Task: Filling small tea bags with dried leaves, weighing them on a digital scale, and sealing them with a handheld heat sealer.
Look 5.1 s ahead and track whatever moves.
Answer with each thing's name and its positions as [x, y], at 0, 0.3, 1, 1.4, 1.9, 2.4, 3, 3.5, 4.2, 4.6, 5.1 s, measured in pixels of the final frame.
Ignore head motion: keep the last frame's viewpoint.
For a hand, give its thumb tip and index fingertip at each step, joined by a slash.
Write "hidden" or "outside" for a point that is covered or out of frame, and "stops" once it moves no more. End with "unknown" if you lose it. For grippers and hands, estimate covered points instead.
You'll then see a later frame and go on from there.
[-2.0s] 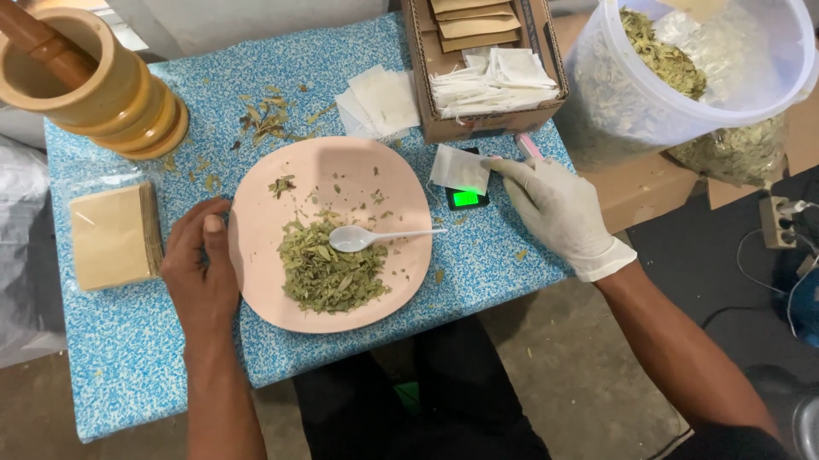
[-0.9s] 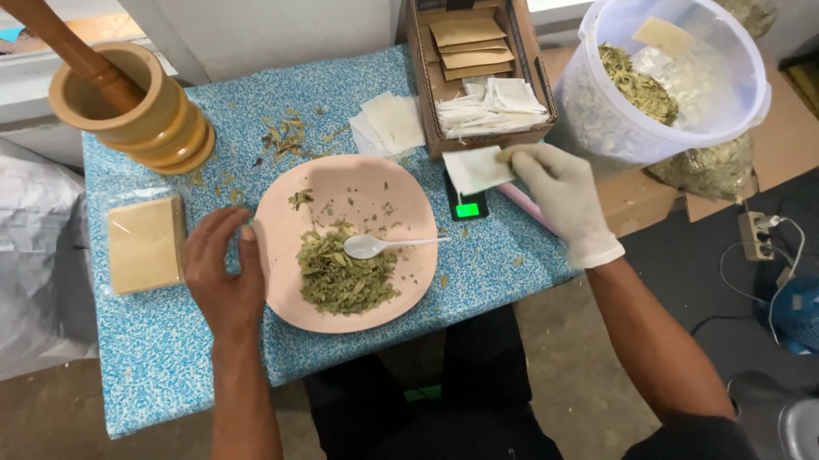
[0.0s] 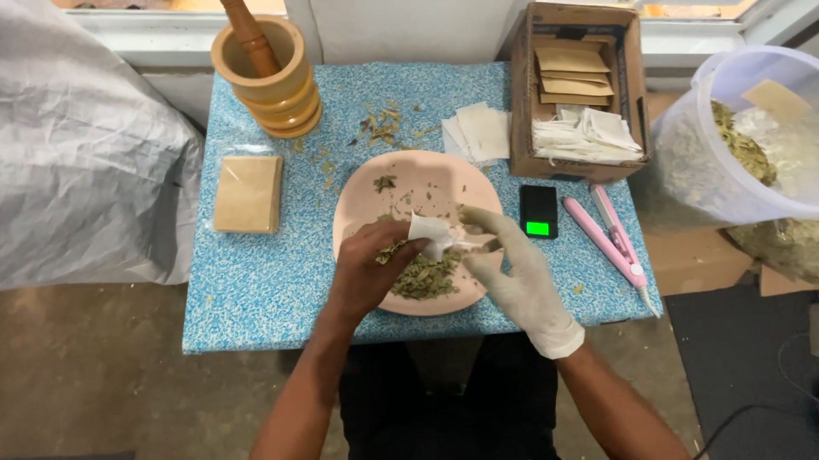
small white tea bag: [429, 235] [440, 238] [419, 225] [363, 204] [369, 218] [377, 225] [397, 235] [409, 231] [371, 209] [367, 221] [399, 233]
white plastic spoon: [466, 245] [466, 245] [466, 245] [453, 242] [485, 232] [470, 271] [482, 235] [452, 213] [498, 259] [469, 252] [487, 203]
left hand: [425, 240]/[425, 225] [420, 241]/[432, 231] [415, 237]/[419, 202] [366, 211]/[361, 177] [368, 223]/[366, 193] [381, 230]/[381, 200] [393, 245]/[398, 212] [406, 244]/[408, 209] [375, 224]/[359, 185] [375, 231]/[357, 195] [402, 245]/[392, 206]
right hand: [458, 256]/[461, 209] [456, 254]/[449, 219] [445, 244]/[438, 220] [476, 254]/[477, 236] [519, 222]/[508, 228] [512, 255]/[502, 270] [510, 231]/[497, 230] [503, 205]/[486, 211] [520, 251]/[509, 245] [488, 249]/[480, 251] [523, 205]/[510, 197]

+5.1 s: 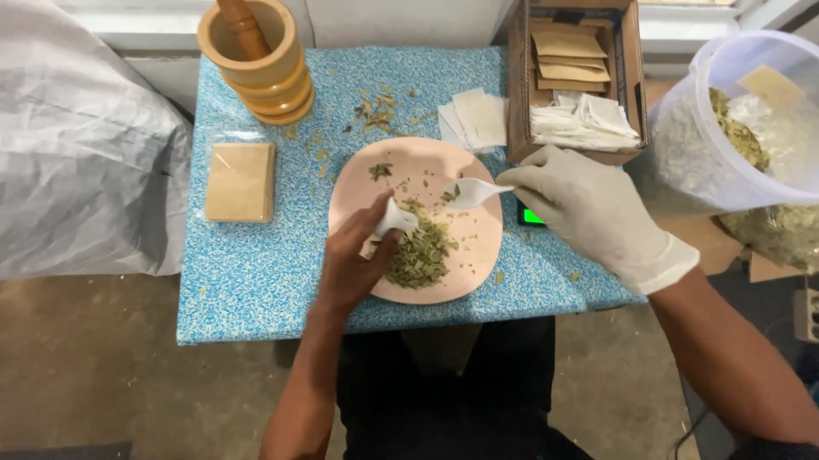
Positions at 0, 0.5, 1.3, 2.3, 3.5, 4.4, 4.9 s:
small white tea bag: [394, 221] [407, 214] [406, 210] [551, 189] stops
white plastic spoon: [484, 190] [449, 189] [443, 229] [448, 234] stops
left hand: [397, 233]/[387, 194] [411, 230]/[398, 186] [412, 223]/[397, 181] [345, 221]/[331, 185] [335, 192]/[336, 177] [332, 194]/[340, 188] [327, 203]/[342, 194]
right hand: [520, 192]/[506, 184] [541, 177]/[460, 161] [454, 234]/[454, 199] [587, 187]/[602, 165] [626, 194]/[613, 190] [586, 177]/[594, 188] [573, 181]/[584, 188]

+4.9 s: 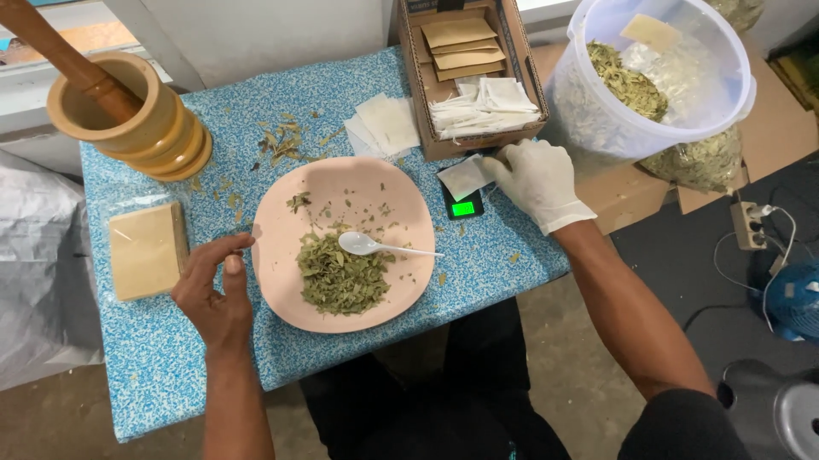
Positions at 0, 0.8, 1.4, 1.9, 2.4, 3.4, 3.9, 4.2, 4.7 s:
small white tea bag: [465, 176] [398, 214] [330, 237] [330, 205] [329, 195] [338, 200] [345, 202] [345, 206] [344, 209]
pink handheld heat sealer: [526, 201] [526, 201] [526, 201] [526, 201] [526, 201] [487, 205] [375, 203] [371, 200] [368, 200]
left hand: [224, 255]/[246, 238] [325, 220]/[352, 188] [333, 236]/[342, 227] [327, 212]/[331, 200] [317, 206]/[324, 194] [332, 214]/[337, 180] [344, 215]/[341, 174] stops
right hand: [488, 162]/[502, 166] [422, 205]/[423, 206] [333, 209]/[326, 196] [351, 202]/[347, 189] [373, 185]/[359, 161] [498, 237]/[499, 198] [378, 226]/[382, 179] [377, 219]/[375, 177] [379, 215]/[370, 177]

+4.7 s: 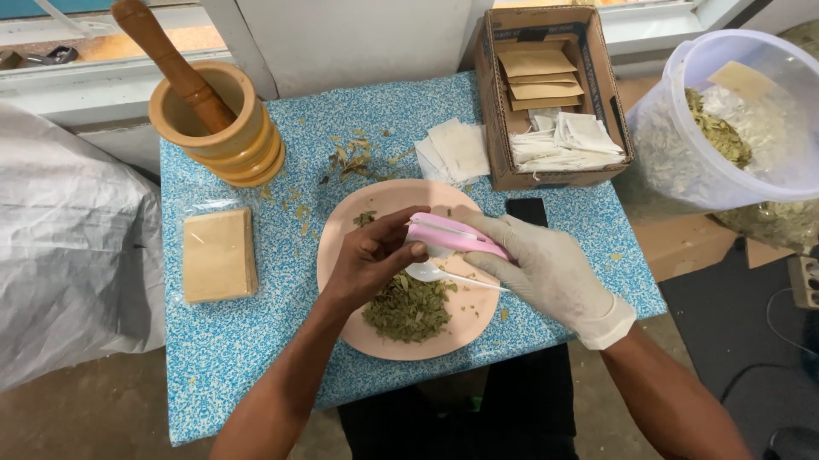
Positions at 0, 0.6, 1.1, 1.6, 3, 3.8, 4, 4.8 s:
small white tea bag: [430, 243] [429, 248] [425, 243] [428, 247] [427, 252] [408, 228] [404, 224] [401, 227]
pink handheld heat sealer: [463, 239] [460, 241] [459, 241] [459, 241] [459, 245] [442, 223] [440, 222] [434, 223]
left hand: [421, 247]/[422, 205] [419, 248]/[424, 210] [418, 248]/[421, 208] [419, 250]/[423, 212] [417, 246]/[423, 235] [391, 220]/[397, 208] [384, 217]/[391, 203] [384, 216]/[392, 203]
right hand: [467, 253]/[458, 212] [461, 254]/[449, 211] [463, 256]/[455, 210] [460, 256]/[449, 212] [461, 255]/[451, 210] [437, 238]/[435, 195] [436, 236]/[434, 198] [430, 238]/[430, 201]

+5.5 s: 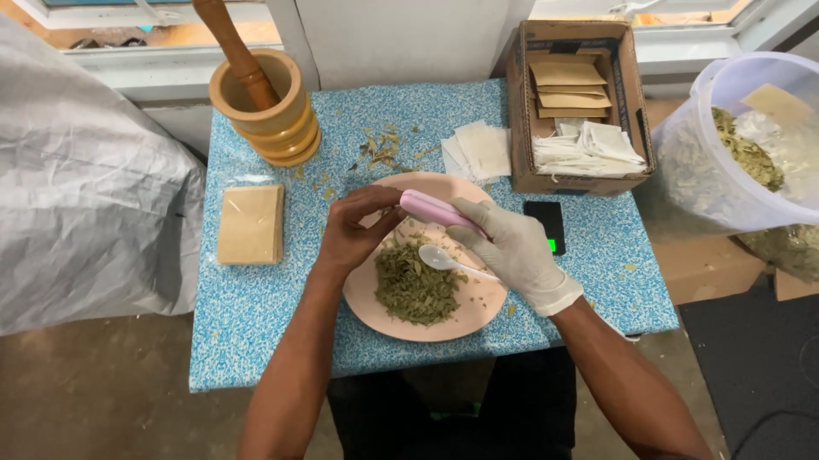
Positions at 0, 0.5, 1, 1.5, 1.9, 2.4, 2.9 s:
pink handheld heat sealer: [452, 217] [451, 222] [534, 220] [613, 243] stops
left hand: [405, 207]/[412, 193] [409, 214]/[416, 201] [400, 211]/[401, 199] [390, 206]/[390, 199] [392, 207]/[394, 201] [407, 222]/[409, 216] [404, 218]/[409, 205]
right hand: [451, 232]/[457, 201] [450, 237]/[454, 203] [523, 240]/[509, 205] [605, 257]/[623, 229] [596, 256]/[625, 240] [411, 227]/[386, 179] [413, 213]/[390, 192]

